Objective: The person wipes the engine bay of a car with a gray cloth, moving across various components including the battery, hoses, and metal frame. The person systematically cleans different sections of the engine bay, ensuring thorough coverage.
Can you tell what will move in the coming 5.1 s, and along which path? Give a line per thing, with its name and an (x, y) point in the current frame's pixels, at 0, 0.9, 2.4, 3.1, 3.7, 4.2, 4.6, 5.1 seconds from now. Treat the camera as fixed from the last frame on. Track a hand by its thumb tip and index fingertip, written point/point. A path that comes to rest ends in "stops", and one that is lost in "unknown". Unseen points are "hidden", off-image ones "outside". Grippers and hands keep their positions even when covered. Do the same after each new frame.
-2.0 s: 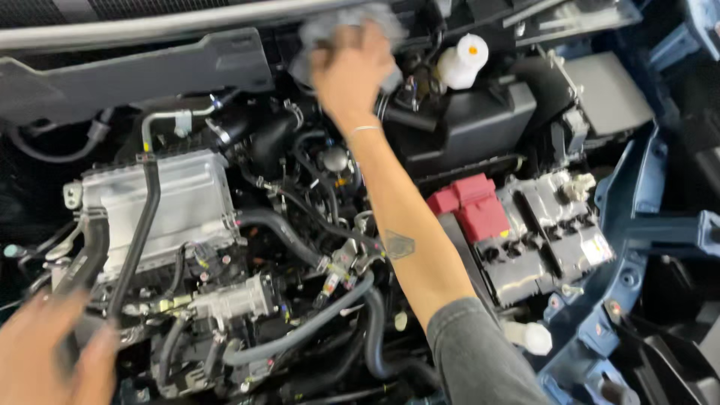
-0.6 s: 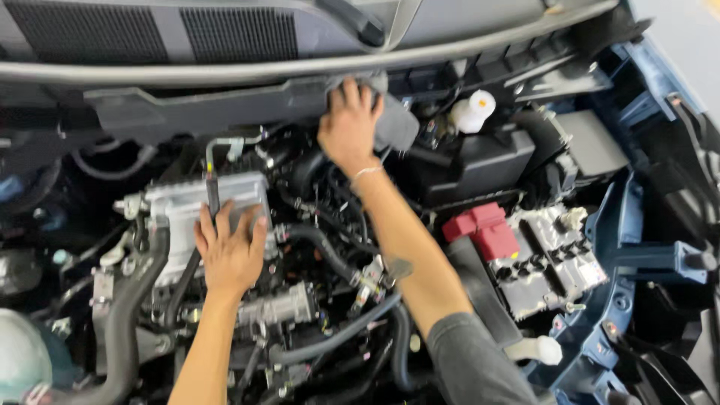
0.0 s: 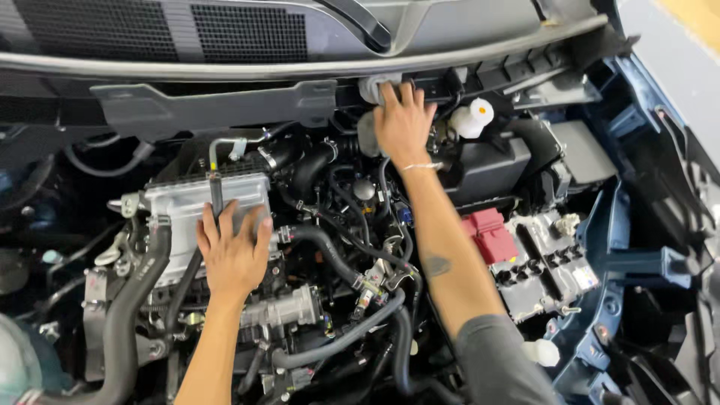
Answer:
gray cloth: (379, 107) (379, 114) (366, 124) (360, 126) (397, 124) (394, 117) stops
left hand: (269, 225)/(260, 209) (270, 227)/(262, 211) (258, 228)/(253, 211) (255, 227)/(250, 211) (255, 227)/(249, 211) (253, 226)/(250, 210) (252, 226)/(247, 210) (247, 225)/(244, 208)
right hand: (377, 107)/(382, 78) (368, 118)/(364, 96) (326, 122)/(325, 99) (369, 135)/(365, 119) (394, 107)/(394, 80) (413, 116)/(417, 92) (405, 104)/(415, 87) (412, 92)/(429, 94)

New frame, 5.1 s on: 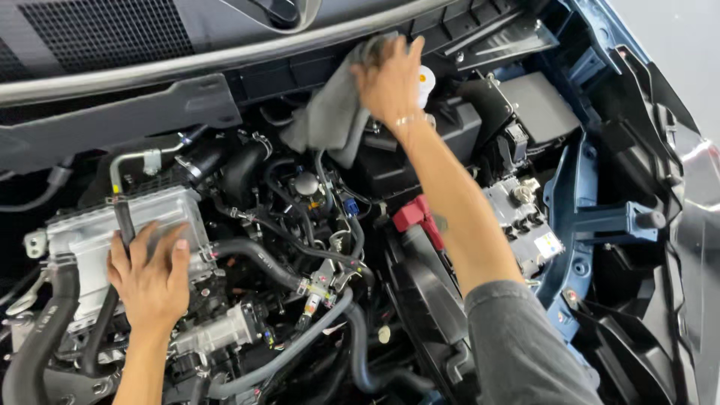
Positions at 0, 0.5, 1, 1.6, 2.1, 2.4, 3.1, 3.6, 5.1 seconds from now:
gray cloth: (341, 101) (338, 109) (339, 107) (339, 108) (363, 117) (374, 109) (388, 105) (380, 115) (371, 104)
right hand: (349, 71)/(370, 70) (355, 67)/(365, 64) (361, 62)/(372, 48) (364, 78)/(374, 59) (374, 47)/(384, 33) (404, 49)/(405, 37) (414, 55)/(412, 41) (347, 76)/(355, 54) (416, 54)/(414, 33)

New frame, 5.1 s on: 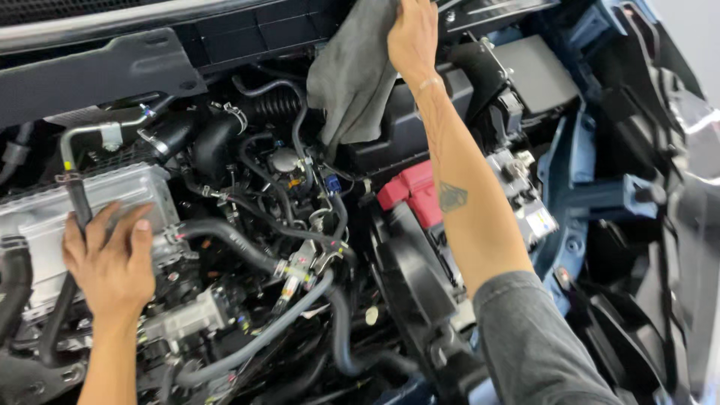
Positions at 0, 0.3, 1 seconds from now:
gray cloth: (354, 70) (336, 87) (341, 72)
left hand: (141, 228)/(146, 213) (127, 241)/(133, 226) (125, 235)/(127, 224)
right hand: (403, 11)/outside (372, 35)/(368, 15) (381, 17)/outside

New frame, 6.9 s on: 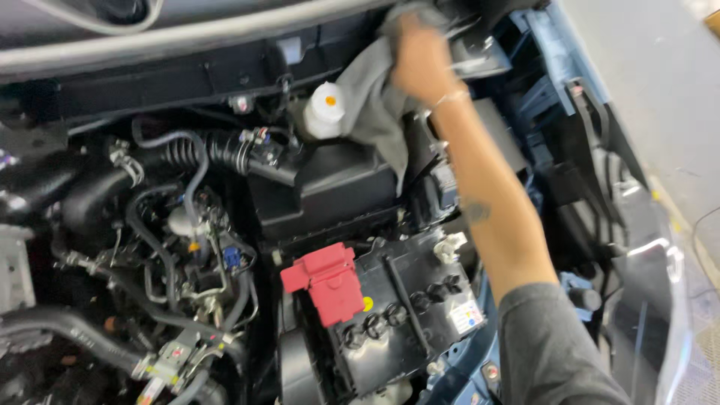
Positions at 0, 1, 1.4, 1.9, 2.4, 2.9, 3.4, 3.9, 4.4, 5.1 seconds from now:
gray cloth: (380, 90) (360, 92) (335, 106) (342, 194) (186, 310) (149, 369) outside outside outside outside
right hand: (390, 55)/(391, 23) (305, 72)/(311, 35) (302, 103)/(301, 64) (336, 189)/(329, 161) (137, 268)/(134, 253) (93, 324)/(89, 284) outside outside outside outside

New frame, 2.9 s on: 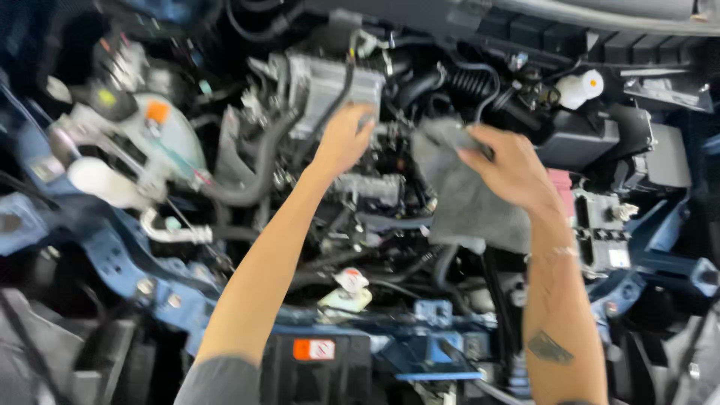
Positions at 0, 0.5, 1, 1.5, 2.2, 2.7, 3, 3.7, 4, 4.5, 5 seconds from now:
gray cloth: (470, 189) (324, 134) (310, 118) (270, 148) (269, 149) (209, 165) (211, 179) (281, 166) (241, 204) (272, 118) (252, 216)
left hand: (373, 114)/(371, 100) (114, 177)/(115, 159) (10, 275)/(0, 268) (44, 260)/(11, 250) (31, 268)/(15, 249) (29, 255)/(16, 239) (23, 251)/(9, 236) (18, 248)/outside (18, 245)/outside (22, 252)/outside (50, 250)/(22, 234)
right hand: (459, 151)/(460, 129) (316, 148)/(315, 120) (295, 94)/(296, 71) (282, 136)/(276, 130) (273, 153)/(274, 127) (231, 173)/(226, 144) (250, 205)/(234, 196) (311, 168)/(296, 171) (206, 206)/(192, 193) (271, 146)/(270, 122) (239, 249)/(233, 211)

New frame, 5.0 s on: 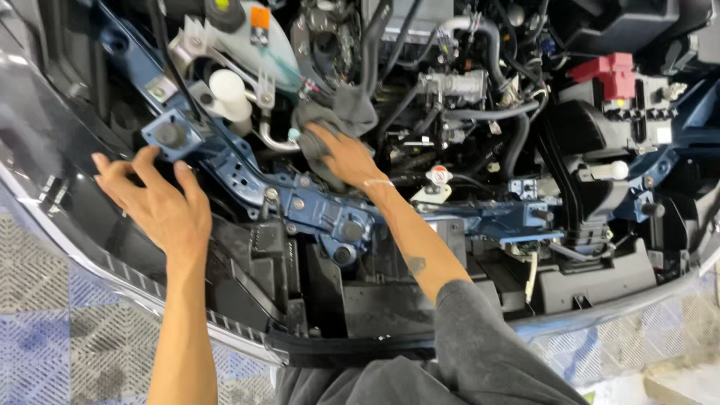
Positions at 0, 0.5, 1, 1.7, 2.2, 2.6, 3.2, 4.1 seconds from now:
gray cloth: (332, 129) (338, 146) (365, 163) (303, 146) (359, 172) (323, 182) (341, 184) (358, 177)
left hand: (182, 170)/(157, 156) (185, 167)/(155, 156) (180, 171)/(151, 156) (316, 156)/(287, 163) (376, 201)/(374, 187) (304, 206)/(310, 193) (338, 214)/(333, 204) (352, 204)/(351, 186)
right hand: (323, 163)/(313, 126) (338, 153)/(322, 126) (385, 165)/(378, 149) (571, 186)/(576, 181) (572, 261)/(576, 257) (560, 250)/(566, 245) (541, 249)/(548, 241) (542, 250)/(545, 243)

